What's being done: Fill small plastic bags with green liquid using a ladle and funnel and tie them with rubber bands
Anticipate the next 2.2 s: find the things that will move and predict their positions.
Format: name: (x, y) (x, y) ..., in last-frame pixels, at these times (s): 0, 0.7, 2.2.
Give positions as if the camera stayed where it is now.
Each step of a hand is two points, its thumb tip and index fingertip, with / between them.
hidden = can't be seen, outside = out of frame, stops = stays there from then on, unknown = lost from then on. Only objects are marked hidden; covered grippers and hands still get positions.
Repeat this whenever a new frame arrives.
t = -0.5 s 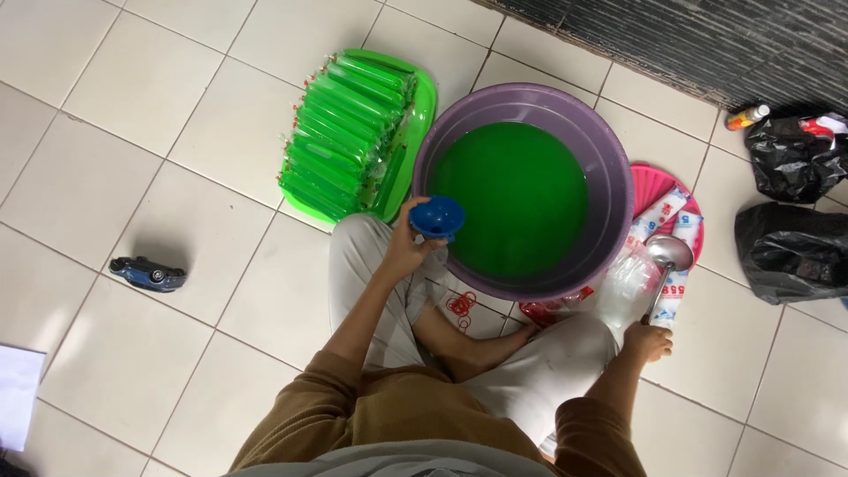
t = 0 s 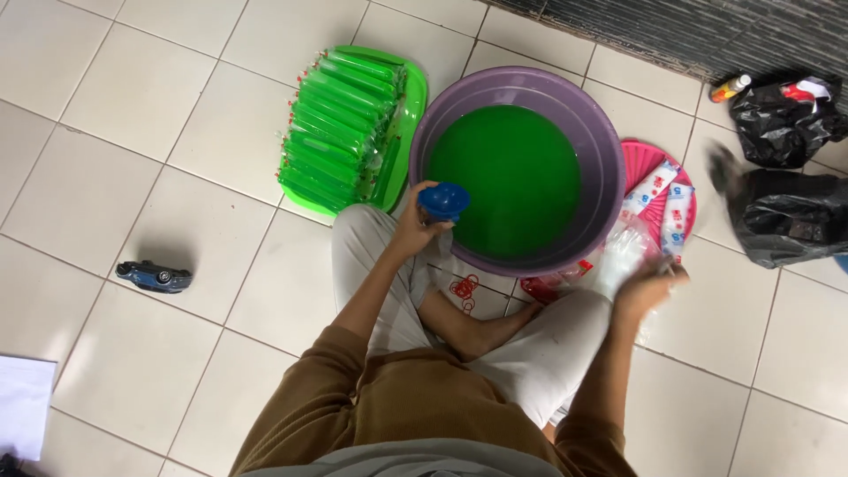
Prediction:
metal ladle: (706, 201) (540, 163) (541, 176)
blue funnel: (444, 203) (459, 208) (462, 208)
left hand: (453, 224)/(435, 183) (466, 230)/(454, 192) (468, 230)/(460, 190)
right hand: (652, 260)/(673, 263) (544, 196)/(548, 187) (577, 200)/(581, 189)

